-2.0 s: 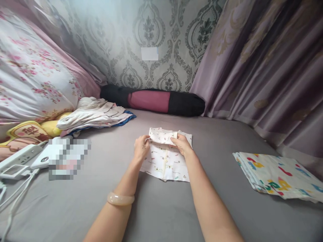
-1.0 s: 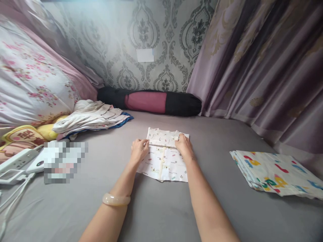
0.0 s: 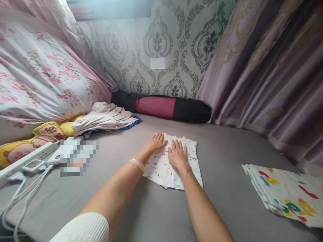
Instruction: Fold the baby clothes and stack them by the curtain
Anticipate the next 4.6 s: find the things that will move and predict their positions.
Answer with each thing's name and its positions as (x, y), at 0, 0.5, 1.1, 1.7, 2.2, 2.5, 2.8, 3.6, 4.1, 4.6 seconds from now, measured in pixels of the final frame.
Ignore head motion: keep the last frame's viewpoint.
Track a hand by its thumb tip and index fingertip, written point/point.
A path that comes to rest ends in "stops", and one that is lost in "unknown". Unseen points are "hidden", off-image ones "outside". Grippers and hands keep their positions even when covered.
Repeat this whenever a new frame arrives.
left hand: (167, 141)/(164, 135) (161, 133)/(160, 131) (165, 144)/(165, 140) (167, 147)/(164, 141) (169, 149)/(166, 141) (167, 147)/(165, 140) (167, 148)/(164, 141) (169, 149)/(168, 142) (160, 160)/(162, 150) (157, 160)/(157, 149)
right hand: (170, 148)/(173, 141) (170, 148)/(173, 141) (174, 145)/(176, 140) (178, 146)/(181, 142) unknown

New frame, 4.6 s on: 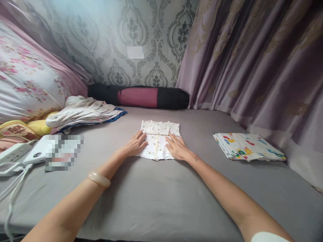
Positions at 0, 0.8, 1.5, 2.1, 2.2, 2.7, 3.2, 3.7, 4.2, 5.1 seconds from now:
white printed baby shirt: (158, 140) (158, 140) (159, 140) (160, 130) stops
left hand: (147, 142)/(146, 134) (138, 145)/(137, 136) (133, 154)/(139, 146) (140, 129)/(141, 129) (140, 127)/(142, 126) (142, 122)/(143, 121) (143, 124)/(143, 124) (140, 122)/(140, 122) (159, 126)/(160, 125) (154, 126)/(152, 123)
right hand: (167, 145)/(166, 138) (184, 143)/(182, 137) (187, 156)/(180, 151) (182, 131)/(180, 132) (182, 129)/(180, 130) (182, 124)/(180, 123) (180, 125)/(179, 126) (182, 126)/(181, 125) (162, 128)/(160, 126) (167, 127)/(169, 123)

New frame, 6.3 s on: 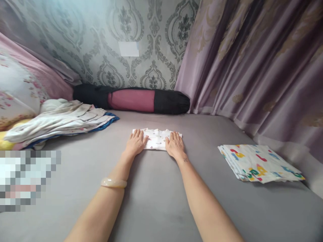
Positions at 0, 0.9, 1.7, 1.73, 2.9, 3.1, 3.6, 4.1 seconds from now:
right hand: (167, 138)/(172, 133) (162, 139)/(165, 133) (159, 140)/(158, 134) (159, 140)/(158, 134) (144, 136)/(147, 130) (143, 137)/(147, 131) (140, 136)/(144, 130) (138, 136)/(142, 130)

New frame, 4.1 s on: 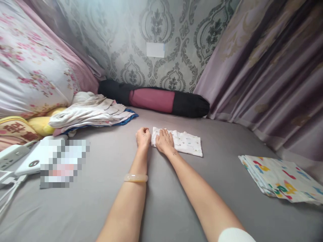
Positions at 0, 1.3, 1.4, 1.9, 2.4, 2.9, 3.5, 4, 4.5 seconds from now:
left hand: (147, 130)/(149, 129) (163, 138)/(167, 138) (163, 138)/(167, 137) (173, 141)/(172, 136) (172, 140)/(171, 137) (171, 140)/(169, 136) (167, 136)/(164, 131) (162, 134)/(161, 129) (161, 135)/(160, 131)
right hand: (158, 135)/(161, 130) (169, 138)/(169, 133) (169, 138)/(169, 132) (178, 140)/(179, 134) (182, 140)/(184, 134) (184, 140)/(185, 135) (189, 140)/(192, 136) (193, 143)/(191, 135) (194, 143)/(191, 136)

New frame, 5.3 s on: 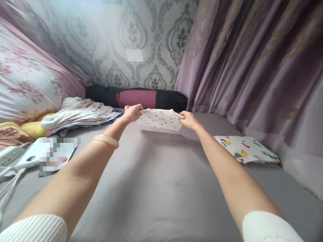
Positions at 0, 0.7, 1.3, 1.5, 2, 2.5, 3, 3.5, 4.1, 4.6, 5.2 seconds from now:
white printed baby shirt: (159, 120) (159, 142) stops
left hand: (141, 114)/(143, 111) (135, 142)/(142, 142) (146, 139)/(147, 140) (161, 147)/(160, 135) (160, 147)/(159, 135) (158, 142)/(159, 136) (154, 141)/(152, 134) (145, 137)/(144, 132) (150, 139)/(151, 134) (150, 139)/(150, 134) (156, 143)/(157, 136)
right hand: (180, 120)/(178, 117) (182, 146)/(174, 143) (175, 143)/(169, 143) (162, 138)/(159, 133) (159, 141)/(158, 134) (160, 140)/(161, 134) (164, 140)/(167, 134) (170, 139)/(176, 134) (165, 139)/(169, 134) (165, 139)/(168, 134) (161, 141)/(163, 135)

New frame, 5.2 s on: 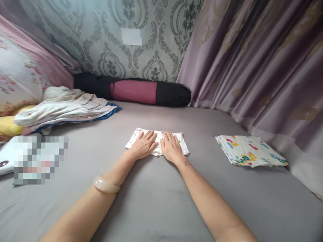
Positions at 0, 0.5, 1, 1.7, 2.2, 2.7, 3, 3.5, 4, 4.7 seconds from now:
left hand: (156, 143)/(157, 135) (138, 125)/(142, 127) (126, 124)/(132, 127) (124, 124)/(130, 127) (122, 124)/(128, 127) (120, 125)/(126, 127) (127, 124)/(132, 127) (141, 136)/(145, 136) (150, 139)/(152, 136) (155, 145)/(154, 136)
right hand: (162, 141)/(164, 133) (152, 138)/(155, 131) (151, 137)/(154, 131) (143, 138)/(148, 131) (137, 138)/(142, 130) (132, 137)/(138, 129) (137, 136)/(140, 128) (146, 137)/(147, 131) (156, 138)/(161, 131) (163, 140)/(165, 133)

